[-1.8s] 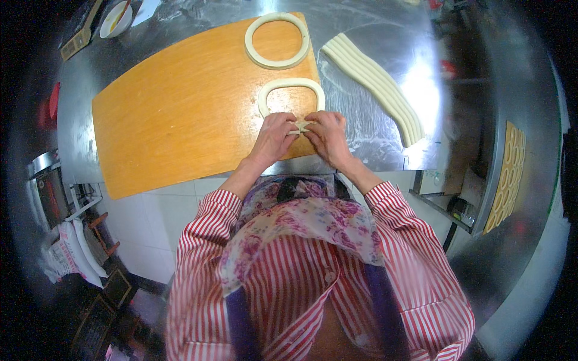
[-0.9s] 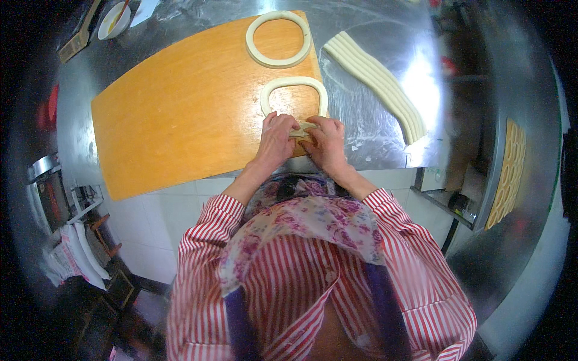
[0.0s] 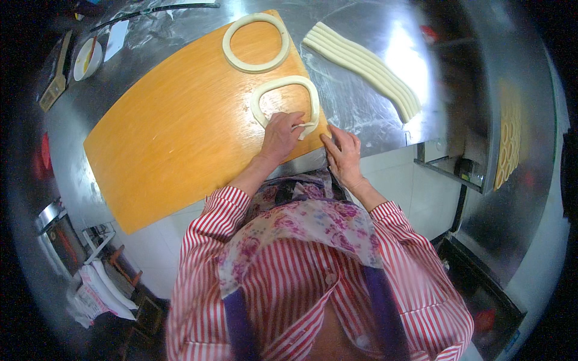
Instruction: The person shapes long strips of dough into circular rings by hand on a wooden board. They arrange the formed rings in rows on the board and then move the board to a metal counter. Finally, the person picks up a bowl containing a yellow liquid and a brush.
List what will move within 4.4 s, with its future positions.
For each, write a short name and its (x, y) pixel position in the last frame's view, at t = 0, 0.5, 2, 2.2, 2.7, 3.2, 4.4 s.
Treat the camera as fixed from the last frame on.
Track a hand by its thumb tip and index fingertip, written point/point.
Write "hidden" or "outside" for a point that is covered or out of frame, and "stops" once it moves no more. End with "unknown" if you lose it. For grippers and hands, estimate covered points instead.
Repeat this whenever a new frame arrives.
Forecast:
pale dough ring: (287, 80) (269, 84) (275, 83) stops
left hand: (301, 129)/(302, 114) (287, 130)/(285, 119) (258, 117)/(250, 101) (278, 100)/(272, 86) (282, 95)/(280, 82) (272, 100)/(268, 85) (279, 152)/(280, 142)
right hand: (329, 153)/(322, 136) (315, 140)/(310, 125) (312, 113)/(311, 98) (287, 98)/(289, 82) (297, 95)/(299, 81) (303, 104)/(307, 89) (310, 146)/(302, 137)

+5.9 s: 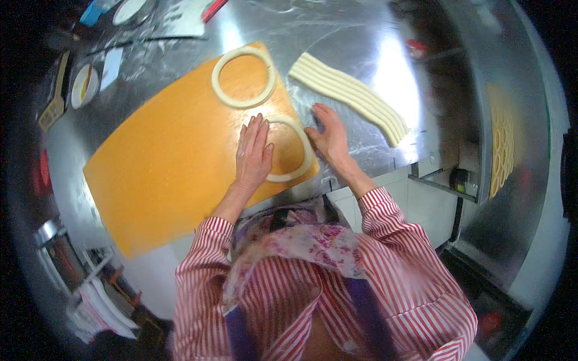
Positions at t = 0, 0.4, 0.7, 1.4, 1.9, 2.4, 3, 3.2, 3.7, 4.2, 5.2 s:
pale dough strip: (348, 103) (340, 104) (328, 102) (322, 91) (141, 122) (151, 143) (160, 135) (149, 134) (155, 119) (173, 85) (180, 80)
left hand: (271, 142)/(269, 119) (320, 111)/(324, 88) (302, 118)/(309, 95) (276, 95)/(272, 86) (118, 154)/(114, 144) (132, 176)/(127, 170) (135, 175)/(129, 171) (134, 175)/(128, 172) (135, 156)/(130, 153) (157, 116)/(151, 117) (165, 102)/(158, 91)
right hand: (312, 128)/(317, 107) (349, 132)/(363, 115) (332, 140)/(346, 120) (358, 128)/(362, 122) (180, 99)/(174, 92) (183, 97)/(181, 95) (143, 154)/(136, 151) (154, 134)/(149, 130) (181, 95)/(183, 89) (196, 85)/(203, 80) (196, 83)/(202, 76)

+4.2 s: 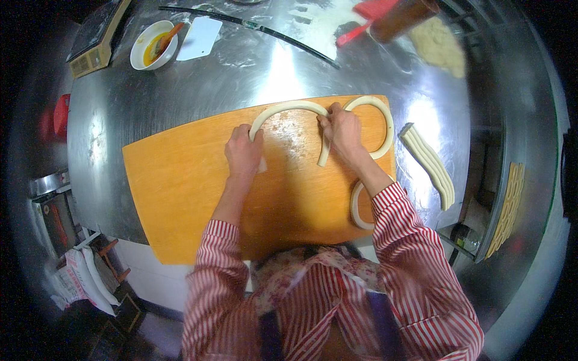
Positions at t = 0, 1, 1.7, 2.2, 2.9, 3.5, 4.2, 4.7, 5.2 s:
pale dough strip: (292, 105) (304, 104) stops
left hand: (261, 133)/(250, 130) (278, 121)/(274, 104) (293, 166)/(298, 158) (299, 162)/(303, 152) (297, 153)/(297, 147) (308, 168)/(305, 156) (310, 161)/(309, 151) (303, 156)/(302, 150) (308, 151)/(304, 148)
right hand: (323, 119)/(331, 117) (325, 118)/(333, 113) (332, 156)/(324, 149) (329, 156)/(320, 150) (300, 159)/(299, 152) (332, 162)/(321, 153) (324, 151)/(321, 145) (319, 152)/(320, 147) (317, 152)/(316, 146)

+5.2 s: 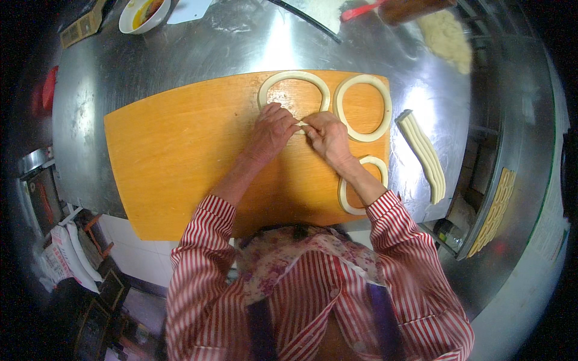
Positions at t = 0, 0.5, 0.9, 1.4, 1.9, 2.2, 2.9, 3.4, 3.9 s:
left hand: (297, 127)/(292, 124) (293, 132)/(294, 122) (288, 129)/(292, 120) (291, 133)/(291, 125) (294, 130)/(294, 125) (294, 131)/(294, 126) (283, 131)/(299, 110) (300, 127)/(301, 109) (286, 131)/(281, 107)
right hand: (306, 129)/(306, 123) (306, 132)/(304, 125) (298, 132)/(300, 125) (308, 133)/(308, 124) (306, 131)/(303, 123) (304, 135)/(302, 125) (299, 141)/(298, 130) (315, 158)/(313, 138) (319, 93)/(326, 85)

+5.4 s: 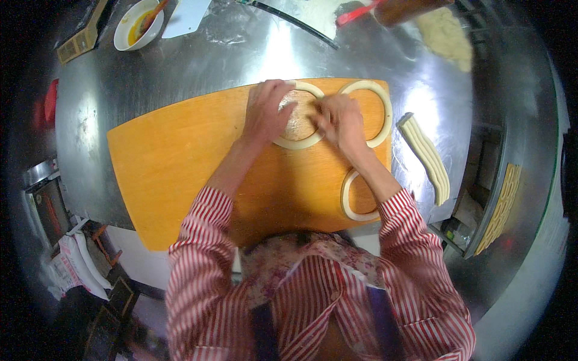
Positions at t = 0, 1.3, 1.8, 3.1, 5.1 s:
pale dough strip: (425, 160) (425, 160) (425, 160) (425, 160) (272, 195)
left hand: (295, 107)/(293, 91) (315, 153)/(314, 138) (318, 154)/(319, 137) (328, 154)/(332, 129) (232, 207)/(224, 198)
right hand: (314, 119)/(317, 103) (329, 116)/(328, 102) (319, 97)/(325, 91) (398, 161)/(405, 146) (323, 198)/(327, 192)

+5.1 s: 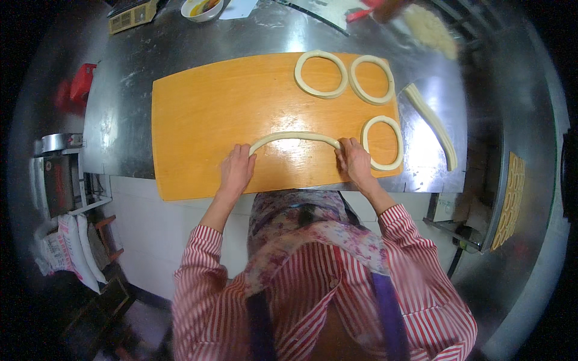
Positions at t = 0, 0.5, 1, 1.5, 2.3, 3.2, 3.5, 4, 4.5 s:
pale dough strip: (295, 134) (322, 128) (316, 125) (322, 128) (333, 126) (326, 118) stops
left hand: (254, 157)/(247, 147) (315, 142)/(310, 122) (316, 131)/(316, 122) (323, 133)/(326, 124) (325, 134)/(330, 114) (306, 161)/(294, 136) (306, 161)/(312, 148) (316, 177)/(320, 169) (326, 168)/(327, 161)
right hand: (338, 151)/(342, 145) (348, 155)/(356, 148) (347, 157)/(353, 153) (339, 138)/(342, 137) (343, 138)/(347, 131) (347, 164)/(349, 156) (349, 141)/(355, 127) (352, 172)/(345, 165) (340, 171)/(339, 160)

